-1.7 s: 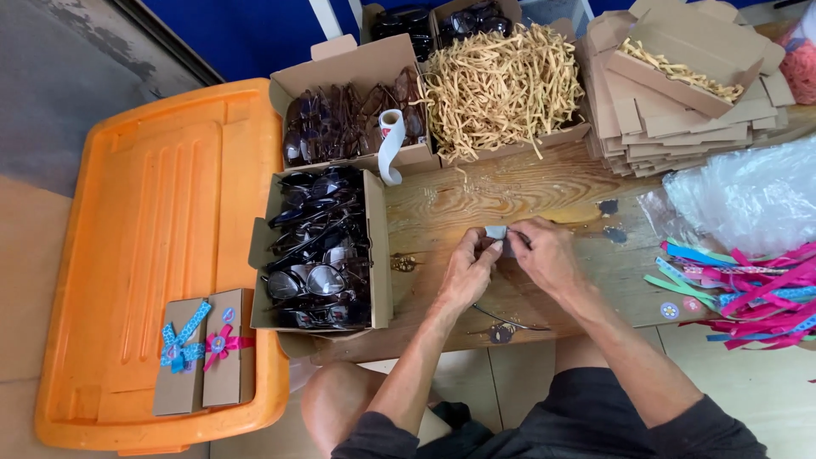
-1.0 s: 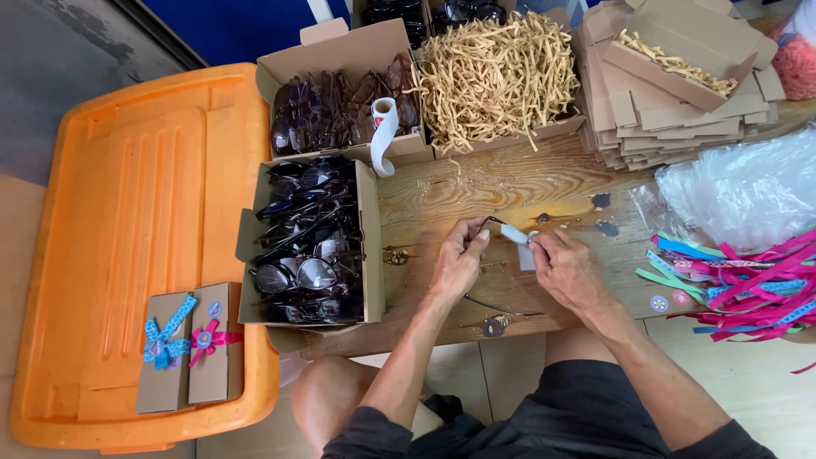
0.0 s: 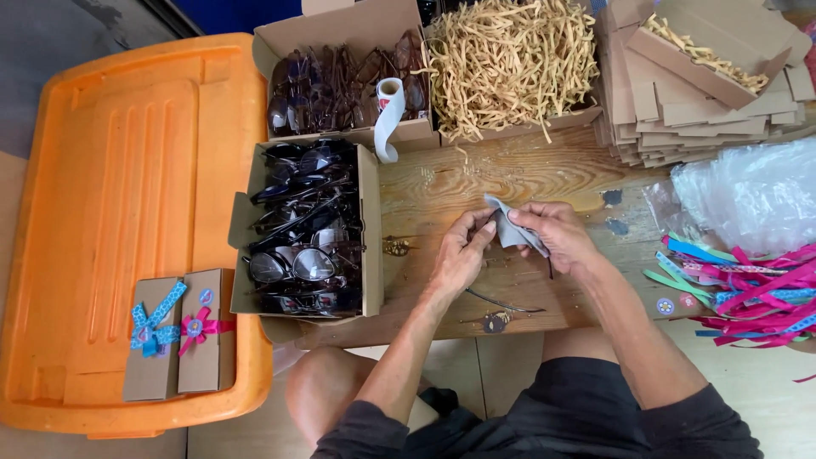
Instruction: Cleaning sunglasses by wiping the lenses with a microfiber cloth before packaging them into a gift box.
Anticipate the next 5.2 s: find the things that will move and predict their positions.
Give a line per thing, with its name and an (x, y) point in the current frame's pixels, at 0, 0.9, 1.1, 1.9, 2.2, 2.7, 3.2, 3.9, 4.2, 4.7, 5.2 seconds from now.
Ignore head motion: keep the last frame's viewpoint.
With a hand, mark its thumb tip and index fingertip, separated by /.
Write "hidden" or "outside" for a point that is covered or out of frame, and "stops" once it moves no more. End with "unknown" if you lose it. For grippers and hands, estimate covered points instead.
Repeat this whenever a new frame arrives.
thin-framed brown sunglasses: (485, 242) (481, 243) (482, 243) (480, 242) (481, 242) (481, 242) (478, 242) (473, 236) stops
gray microfiber cloth: (511, 227) (513, 230) (515, 232) (521, 234) (518, 216) (523, 224) (525, 224) (531, 229) (528, 208) (531, 211) (537, 220)
left hand: (492, 226)/(495, 212) (488, 224)/(492, 211) (490, 225)/(492, 210) (484, 222)/(489, 203) (487, 222)/(491, 205) (486, 221)/(490, 203) (484, 220)/(486, 201) (474, 215)/(478, 195) stops
right hand: (508, 215)/(508, 222) (515, 222)/(515, 230) (517, 227)/(518, 230) (523, 225)/(522, 232) (530, 226)/(531, 232) (534, 229)/(534, 234) (536, 230)/(537, 234) (534, 220)/(535, 228) (543, 221)/(542, 227) stops

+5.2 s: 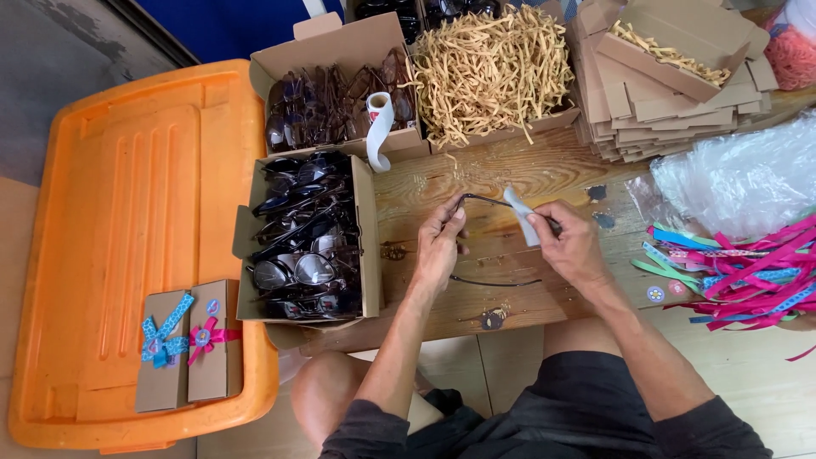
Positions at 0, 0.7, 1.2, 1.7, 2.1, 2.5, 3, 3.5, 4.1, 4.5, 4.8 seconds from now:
thin-framed brown sunglasses: (460, 233) (460, 233) (459, 233) (465, 236) (460, 229) (463, 228) (468, 235) (481, 246) stops
gray microfiber cloth: (523, 215) (529, 210) (534, 211) (547, 202) (542, 220) (547, 224) (538, 231) (504, 216) (509, 235) (507, 238) (495, 228)
left hand: (460, 212)/(461, 195) (462, 212)/(461, 194) (459, 212)/(458, 195) (467, 215)/(465, 199) (460, 210)/(456, 188) (466, 212)/(461, 186) (474, 216)/(468, 193) (493, 232)/(487, 208) (493, 236)/(490, 227) stops
right hand: (530, 217)/(531, 219) (539, 211)/(541, 212) (541, 216)/(544, 209) (555, 200)/(559, 201) (546, 216)/(548, 220) (552, 219)/(552, 221) (539, 230)/(542, 225) (514, 223)/(510, 222) (505, 225)/(496, 219) (512, 232)/(503, 227) (509, 224)/(499, 222)

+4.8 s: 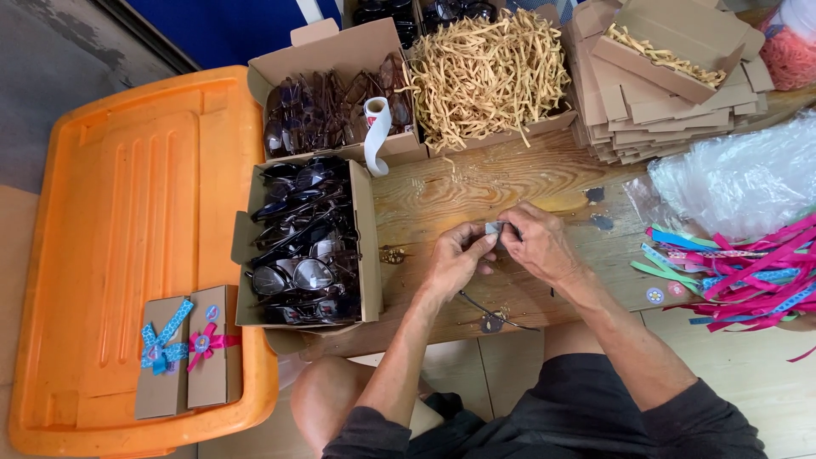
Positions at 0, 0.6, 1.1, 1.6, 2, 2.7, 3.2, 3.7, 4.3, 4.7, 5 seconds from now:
thin-framed brown sunglasses: (485, 252) (487, 254) (485, 254) (484, 252) (484, 253) (485, 252) (482, 247) (477, 237) stops
gray microfiber cloth: (495, 231) (527, 250) (512, 242) (491, 225) (518, 249) (523, 243) (522, 236) (493, 228) (489, 229) (485, 222) (480, 220)
left hand: (494, 237)/(495, 230) (502, 251)/(502, 237) (498, 244)/(498, 233) (496, 240)/(495, 236) (499, 248)/(498, 237) (502, 250)/(502, 233) (492, 235)/(492, 223) (471, 225)/(477, 219) (473, 229)/(470, 225) stops
right hand: (508, 227)/(498, 225) (517, 238)/(513, 231) (510, 237)/(510, 229) (508, 230)/(505, 226) (509, 238)/(506, 235) (517, 231)/(520, 229) (513, 215)/(516, 226) (497, 206)/(493, 218) (485, 206)/(485, 202) (486, 209)/(484, 206) (484, 210)/(480, 207)

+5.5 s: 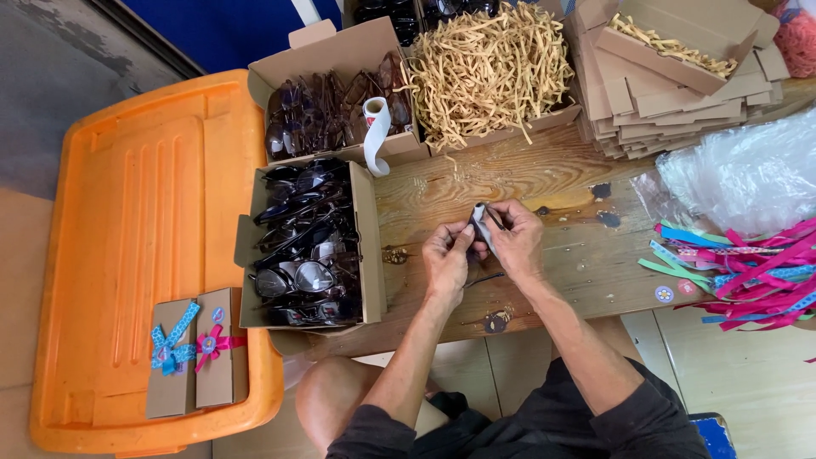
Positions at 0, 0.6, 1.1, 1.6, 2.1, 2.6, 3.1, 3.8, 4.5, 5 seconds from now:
gray microfiber cloth: (483, 224) (482, 223) (474, 224) (466, 231) (499, 225) (487, 225) (491, 231) (503, 225) (534, 229) (498, 244)
left hand: (470, 229)/(471, 226) (466, 226)/(466, 222) (456, 223)/(455, 219) (453, 219)/(453, 216) (455, 221)/(456, 217) (471, 227)/(472, 223) (472, 228)/(473, 223) (465, 223)/(469, 209) (460, 219)/(441, 207) (484, 230)/(455, 205)
right hand: (489, 209)/(485, 208) (486, 217)/(488, 214) (478, 227)/(475, 226) (466, 233)/(463, 237) (503, 214)/(505, 221) (481, 210)/(482, 210) (485, 219)/(498, 205) (511, 209)/(514, 208) (543, 209)/(545, 207) (498, 241)/(496, 233)

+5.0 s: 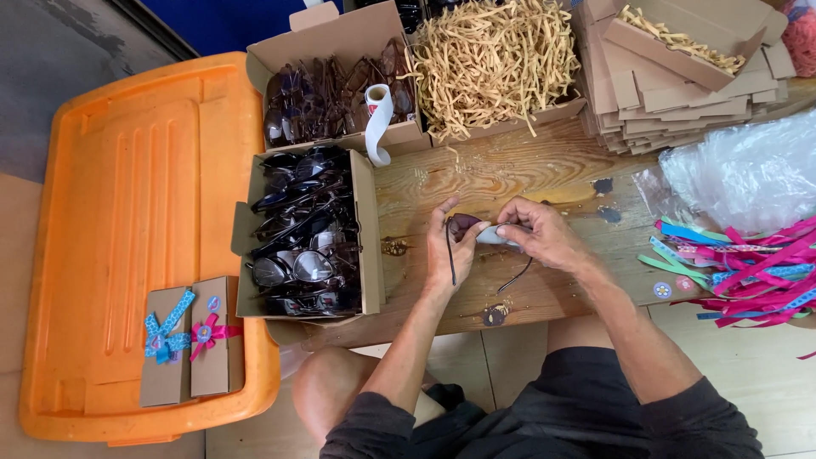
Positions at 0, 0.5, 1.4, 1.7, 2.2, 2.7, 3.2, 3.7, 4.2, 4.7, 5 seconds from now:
thin-framed brown sunglasses: (485, 229) (482, 229) (477, 231) (486, 232) (503, 242) (496, 237) (481, 222) (480, 221) (503, 226) (495, 223) (493, 226)
gray microfiber cloth: (500, 236) (495, 235) (514, 260) (519, 264) (528, 271) (525, 267) (523, 254) (528, 252) (547, 219) (514, 206) (498, 218)
left hand: (485, 222)/(457, 196) (480, 221)/(455, 196) (474, 217)/(466, 210) (484, 222)/(473, 215) (502, 235)/(497, 224) (492, 227)/(486, 217) (472, 213)/(463, 208) (473, 211)/(464, 205) (495, 254)/(504, 221) (493, 233)/(488, 212) (491, 236)/(483, 211)
right hand: (499, 233)/(498, 225) (495, 231)/(494, 223) (508, 245)/(504, 243) (510, 242)/(509, 240) (511, 244)/(512, 245) (505, 237)/(510, 242) (512, 236)/(508, 238) (520, 239)/(511, 229) (533, 207)/(529, 199) (514, 201)/(507, 197) (497, 215)/(497, 214)

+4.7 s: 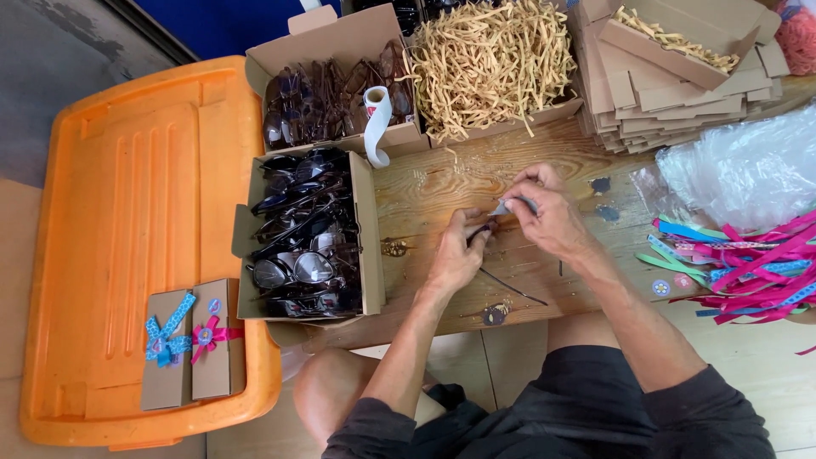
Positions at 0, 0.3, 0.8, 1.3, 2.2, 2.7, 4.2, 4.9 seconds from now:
thin-framed brown sunglasses: (493, 223) (492, 226) (486, 224) (485, 223) (491, 226) (491, 230) (454, 208) (466, 213)
gray microfiber cloth: (513, 207) (497, 218) (487, 218) (493, 214) (613, 208) (496, 206) (574, 207) (566, 190)
left hand: (492, 233)/(486, 212) (490, 236)/(482, 211) (483, 237)/(473, 210) (485, 238)/(473, 208) (487, 241)/(487, 226) (456, 202)/(485, 226) (457, 210)/(458, 205) (472, 218)/(471, 209)
right hand: (512, 201)/(506, 197) (496, 215)/(496, 214) (489, 224)/(485, 221) (490, 229)/(478, 223) (635, 208)/(654, 210) (511, 211)/(501, 207) (590, 201)/(597, 193) (579, 183)/(586, 172)

